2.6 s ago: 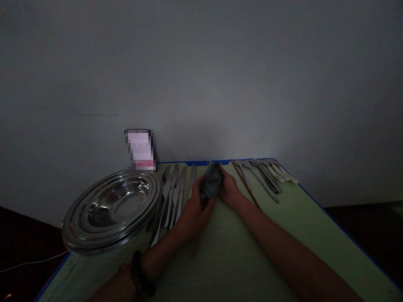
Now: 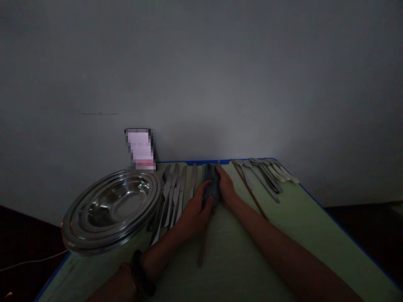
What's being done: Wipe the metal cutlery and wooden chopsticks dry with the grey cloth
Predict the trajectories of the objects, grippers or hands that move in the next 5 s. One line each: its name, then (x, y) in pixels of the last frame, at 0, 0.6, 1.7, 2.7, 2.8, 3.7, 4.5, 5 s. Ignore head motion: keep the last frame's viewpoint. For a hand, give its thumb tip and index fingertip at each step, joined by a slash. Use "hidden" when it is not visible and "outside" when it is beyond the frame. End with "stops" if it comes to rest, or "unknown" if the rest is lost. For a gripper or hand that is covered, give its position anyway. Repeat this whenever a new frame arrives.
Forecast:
left hand: (213, 197)/(212, 182) (214, 198)/(212, 183) (211, 195)/(206, 181) (213, 197)/(208, 181) (214, 197)/(209, 182) (216, 203)/(211, 184) stops
right hand: (217, 168)/(212, 166) (216, 168)/(210, 167) (214, 169)/(209, 171) (211, 170)/(205, 170) (211, 170)/(205, 170) (212, 170)/(207, 170) (213, 171)/(208, 173) (210, 171)/(206, 173)

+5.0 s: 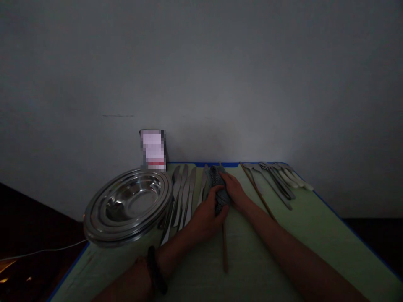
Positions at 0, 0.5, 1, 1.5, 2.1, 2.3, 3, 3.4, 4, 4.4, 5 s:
right hand: (220, 172)/(216, 175) (224, 174)/(219, 174) (222, 173)/(217, 173) (222, 173)/(217, 173) (222, 173)/(217, 173) (222, 173)/(217, 173) (222, 173)/(217, 173) (222, 173)/(217, 173) (222, 173)/(216, 172) (221, 173)/(217, 173) (228, 166)/(220, 171)

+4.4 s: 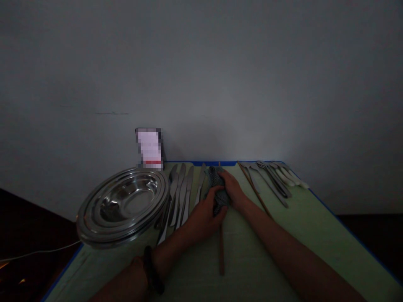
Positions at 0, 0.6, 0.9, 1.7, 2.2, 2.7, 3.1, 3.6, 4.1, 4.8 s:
grey cloth: (218, 190) (220, 186) (219, 180) (220, 180) (226, 177) (233, 174) (256, 142) (215, 145) (211, 137) (213, 140)
wooden chopstick: (221, 221) (218, 221) (215, 211) (213, 214) (217, 217) (220, 209) (227, 169) (211, 163) (213, 133) (213, 147)
left hand: (226, 207)/(224, 188) (225, 206)/(224, 189) (222, 200)/(218, 181) (221, 202)/(218, 178) (223, 207)/(223, 183) (226, 205)/(225, 178) (198, 213)/(218, 207) (210, 185)/(217, 190) (203, 165)/(200, 163) (202, 168)/(191, 180)
right hand: (219, 172)/(214, 172) (225, 165)/(218, 171) (222, 167)/(216, 172) (225, 168)/(221, 169) (229, 167)/(224, 170) (237, 159)/(234, 168) (261, 134)/(259, 127) (221, 136)/(216, 130) (213, 132)/(210, 132) (218, 134)/(217, 126)

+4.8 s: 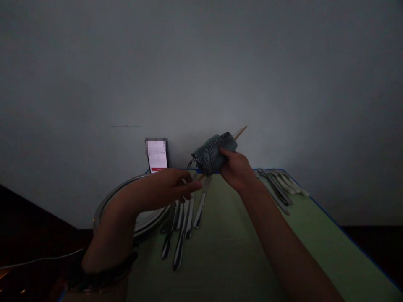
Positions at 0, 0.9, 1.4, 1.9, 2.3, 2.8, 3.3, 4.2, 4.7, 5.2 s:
grey cloth: (213, 154) (210, 150) (211, 156) (206, 160) (216, 160) (208, 161) (204, 163) (211, 163) (209, 164) (212, 166)
wooden chopstick: (213, 162) (217, 151) (212, 160) (205, 167) (208, 182) (199, 172) (201, 171) (207, 170) (210, 170) (210, 177)
left hand: (201, 185)/(191, 195) (201, 161)/(194, 190) (207, 185)/(197, 203) (206, 181)/(191, 198) (209, 199)/(188, 218) (208, 179)/(193, 187) (196, 173)/(182, 191) (204, 178)/(198, 188) (207, 179)/(195, 197) (202, 195)/(192, 206)
right hand: (218, 147)/(217, 140) (210, 152)/(210, 147) (209, 151)/(210, 150) (203, 154)/(203, 157) (224, 152)/(218, 150) (217, 155)/(214, 153) (223, 157)/(217, 155) (228, 152)/(216, 149) (220, 151)/(215, 150) (218, 156)/(218, 151)

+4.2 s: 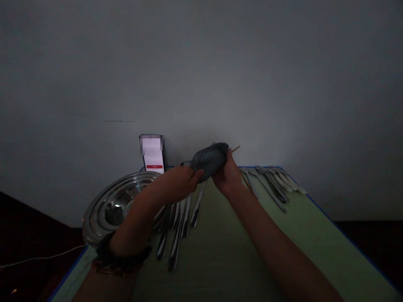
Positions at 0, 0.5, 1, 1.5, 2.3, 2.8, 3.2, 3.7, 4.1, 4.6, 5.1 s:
grey cloth: (209, 160) (207, 161) (210, 164) (206, 163) (225, 157) (229, 152) (229, 150) (227, 158) (225, 158) (221, 162) (241, 146)
wooden chopstick: (205, 167) (209, 168) (209, 174) (206, 173) (214, 175) (214, 162) (214, 162) (212, 165) (212, 166) (209, 171) (205, 157)
left hand: (201, 176)/(195, 186) (205, 177)/(192, 196) (199, 194)/(189, 205) (207, 185)/(190, 201) (201, 197)/(182, 213) (198, 169)/(195, 174) (196, 170)/(190, 184) (192, 176)/(187, 183) (191, 182)/(185, 187) (184, 194)/(181, 197) (177, 177)/(177, 177)
right hand: (227, 149)/(214, 146) (219, 148)/(214, 147) (216, 153)/(217, 148) (220, 149)/(212, 149) (240, 147)/(233, 141) (247, 144)/(241, 136) (252, 137)/(240, 134) (247, 144)/(238, 142) (244, 143)/(237, 142) (240, 143)/(229, 149) (264, 133)/(248, 141)

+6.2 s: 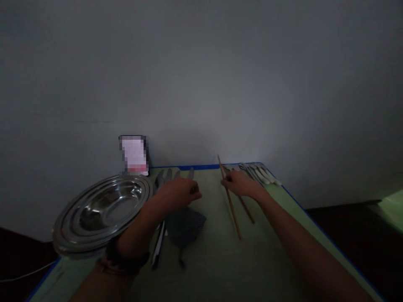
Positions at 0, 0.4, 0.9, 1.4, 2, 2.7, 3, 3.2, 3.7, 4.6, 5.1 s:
grey cloth: (186, 226) (186, 226) (186, 226) (192, 224) (203, 202) (203, 192) (202, 191) (203, 194) (213, 185) (217, 187) (214, 189)
metal table knife: (190, 178) (190, 178) (190, 178) (190, 178) (190, 178) (185, 196) (184, 193) (185, 193) (193, 198) (197, 184) (202, 193)
left hand: (202, 195)/(197, 197) (199, 210)/(200, 205) (195, 212)/(195, 205) (188, 205)/(194, 205) (182, 210)/(181, 208) (187, 209)/(185, 210) (183, 208)/(185, 209) (182, 207)/(183, 207) (191, 204)/(192, 205) (193, 205)/(195, 208) (198, 209)/(201, 212)
right hand: (222, 180)/(228, 188) (227, 182)/(232, 183) (229, 185)/(232, 182) (210, 191)/(209, 193) (210, 202)/(206, 192) (204, 204)/(210, 183) (209, 201)/(207, 190) (215, 195)/(212, 184) (219, 188)/(221, 183) (221, 186)/(221, 178) (219, 188)/(220, 178)

